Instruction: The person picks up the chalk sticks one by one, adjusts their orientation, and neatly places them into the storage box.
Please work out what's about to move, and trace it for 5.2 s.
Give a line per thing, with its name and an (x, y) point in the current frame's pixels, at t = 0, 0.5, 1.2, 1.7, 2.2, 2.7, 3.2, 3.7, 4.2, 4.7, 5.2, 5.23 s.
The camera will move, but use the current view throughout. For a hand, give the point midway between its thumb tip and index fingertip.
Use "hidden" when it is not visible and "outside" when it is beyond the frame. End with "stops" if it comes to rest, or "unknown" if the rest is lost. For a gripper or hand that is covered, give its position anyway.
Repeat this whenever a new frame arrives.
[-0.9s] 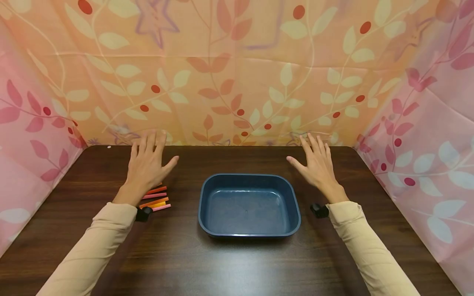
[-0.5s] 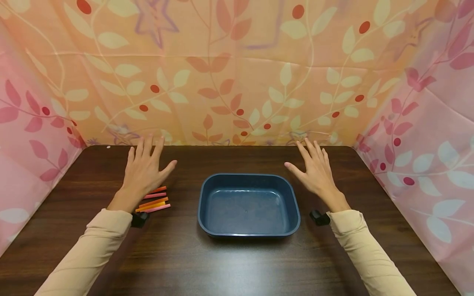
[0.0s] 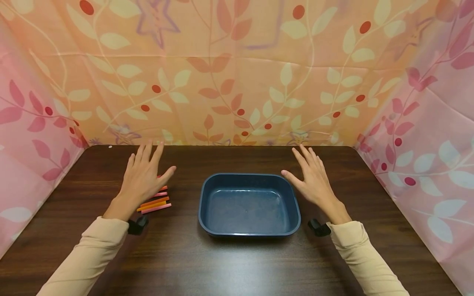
pink chalk stick: (156, 209) (156, 209) (156, 209) (156, 209) (156, 209) (156, 209) (156, 209) (156, 209) (158, 207) (160, 207) (163, 200) (164, 199)
left hand: (166, 155) (164, 161) (163, 171) (164, 180) (163, 192) (162, 201) (161, 207) (158, 210) (158, 212) (160, 211) (162, 202) (163, 202)

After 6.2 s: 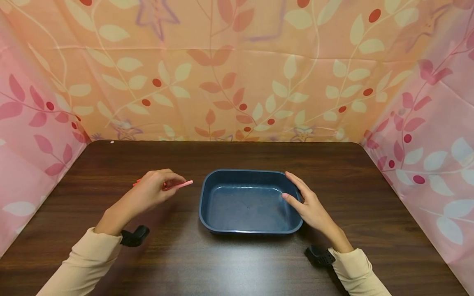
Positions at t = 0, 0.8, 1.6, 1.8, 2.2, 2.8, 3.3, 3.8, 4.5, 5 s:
pink chalk stick: (179, 187) (194, 182) (213, 185) (216, 185) (222, 188) (232, 190) (240, 189) (247, 191) (262, 191) (268, 195)
left hand: (179, 187) (196, 184) (213, 187) (217, 188) (223, 190) (233, 192) (242, 189) (250, 189) (264, 188) (270, 192)

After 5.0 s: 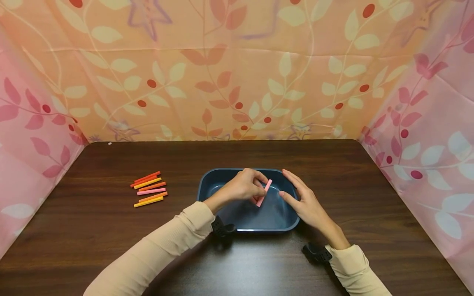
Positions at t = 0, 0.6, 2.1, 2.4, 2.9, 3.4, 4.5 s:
pink chalk stick: (264, 193) (270, 196) (275, 205) (279, 204) stops
left hand: (267, 190) (272, 193) (277, 194) (282, 197) (281, 199) (269, 195) (243, 182)

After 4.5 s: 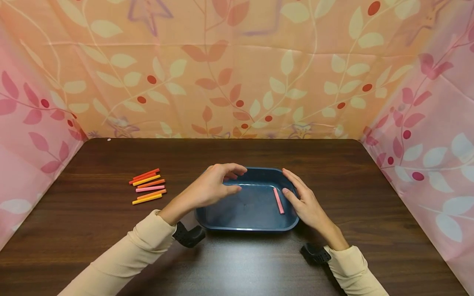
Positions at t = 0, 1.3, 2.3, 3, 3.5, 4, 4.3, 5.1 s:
left hand: (243, 181) (198, 176) (173, 178) (160, 180) (156, 181) (154, 183) (154, 184) (152, 190)

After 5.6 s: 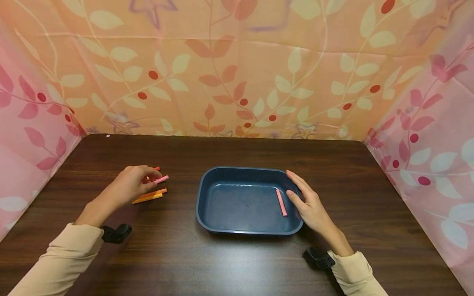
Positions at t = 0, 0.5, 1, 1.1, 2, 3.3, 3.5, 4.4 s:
pink chalk stick: (156, 182) (166, 179) (183, 179) (186, 178) (213, 186) (247, 189) (250, 190) (265, 191)
left hand: (156, 183) (168, 180) (184, 179) (188, 179) (215, 184) (250, 186) (254, 186) (268, 186)

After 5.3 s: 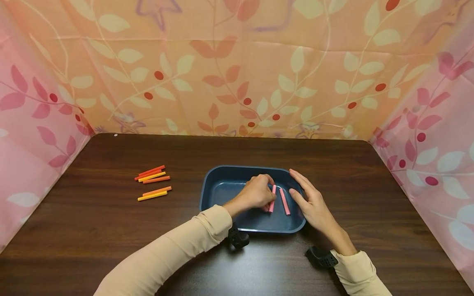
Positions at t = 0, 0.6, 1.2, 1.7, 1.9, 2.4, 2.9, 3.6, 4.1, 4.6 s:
left hand: (275, 191) (278, 194) (278, 196) (276, 195) (274, 194) (267, 193) (257, 191) (240, 185) (217, 179) (201, 181)

